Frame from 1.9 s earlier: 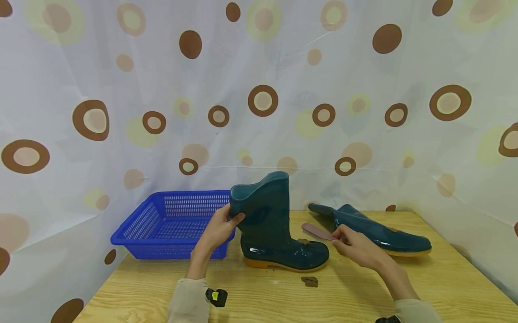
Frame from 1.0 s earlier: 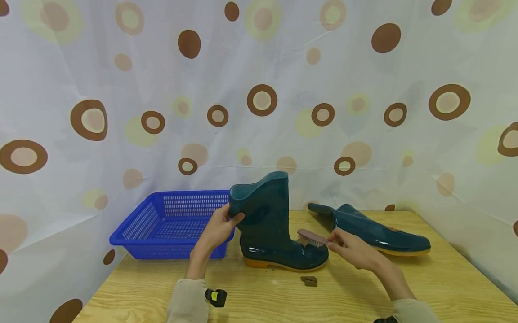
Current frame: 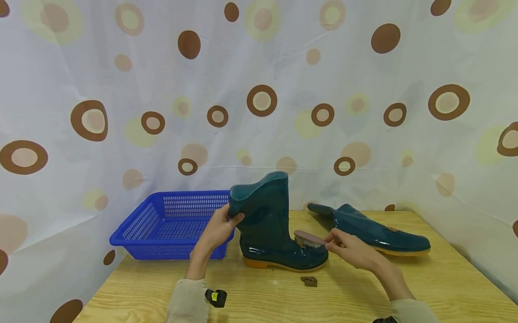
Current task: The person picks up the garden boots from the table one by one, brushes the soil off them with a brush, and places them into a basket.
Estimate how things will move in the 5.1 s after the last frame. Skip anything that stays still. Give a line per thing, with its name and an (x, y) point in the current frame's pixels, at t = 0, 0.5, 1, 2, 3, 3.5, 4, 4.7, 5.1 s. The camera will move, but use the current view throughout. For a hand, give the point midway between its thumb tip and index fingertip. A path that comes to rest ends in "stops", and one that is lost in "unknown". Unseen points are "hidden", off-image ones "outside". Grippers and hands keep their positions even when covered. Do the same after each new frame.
pink scrubbing brush: (315, 240) (314, 241) (315, 228) (310, 226) (304, 231) stops
left hand: (251, 208) (251, 208) (251, 207) (249, 201) (247, 194) (266, 202) (276, 206) (274, 202) (277, 201)
right hand: (327, 242) (328, 241) (328, 232) (324, 230) (319, 235) stops

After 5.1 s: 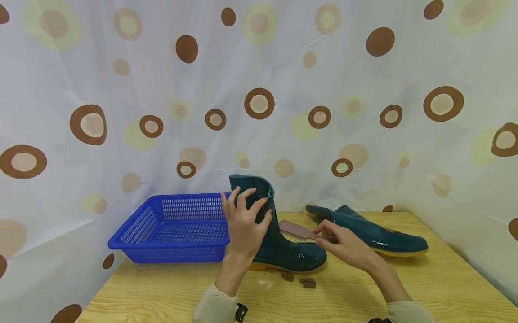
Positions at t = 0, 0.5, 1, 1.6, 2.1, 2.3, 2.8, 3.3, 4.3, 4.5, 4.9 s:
dark teal rubber boot: (267, 233) (267, 234) (267, 234) (266, 233) (265, 233) (266, 232) (273, 228) (275, 231) (279, 229) stops
pink scrubbing brush: (303, 231) (303, 233) (302, 234) (303, 233) (303, 232) (304, 231) (309, 223) (313, 221) (321, 212) (323, 210) (319, 214)
left hand: (275, 202) (278, 209) (282, 208) (282, 211) (279, 208) (277, 206) (275, 197) (271, 193) (271, 196) (271, 196) (271, 202)
right hand: (317, 235) (317, 236) (316, 237) (317, 236) (318, 235) (319, 234) (324, 228) (327, 225) (336, 218) (338, 217) (335, 220)

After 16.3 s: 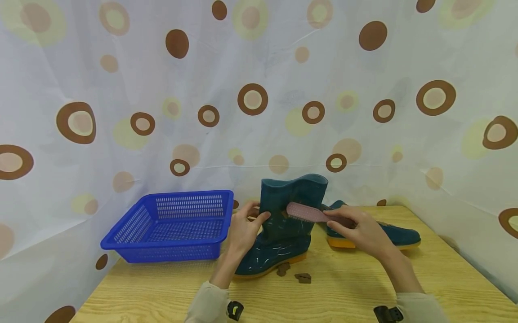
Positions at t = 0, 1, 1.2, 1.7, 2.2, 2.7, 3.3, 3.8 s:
pink scrubbing brush: (312, 214) (314, 213) (313, 210) (310, 216) (313, 222) (316, 219) (312, 214) (312, 231)
right hand: (330, 217) (333, 216) (333, 214) (328, 218) (331, 222) (336, 219) (330, 217) (328, 228)

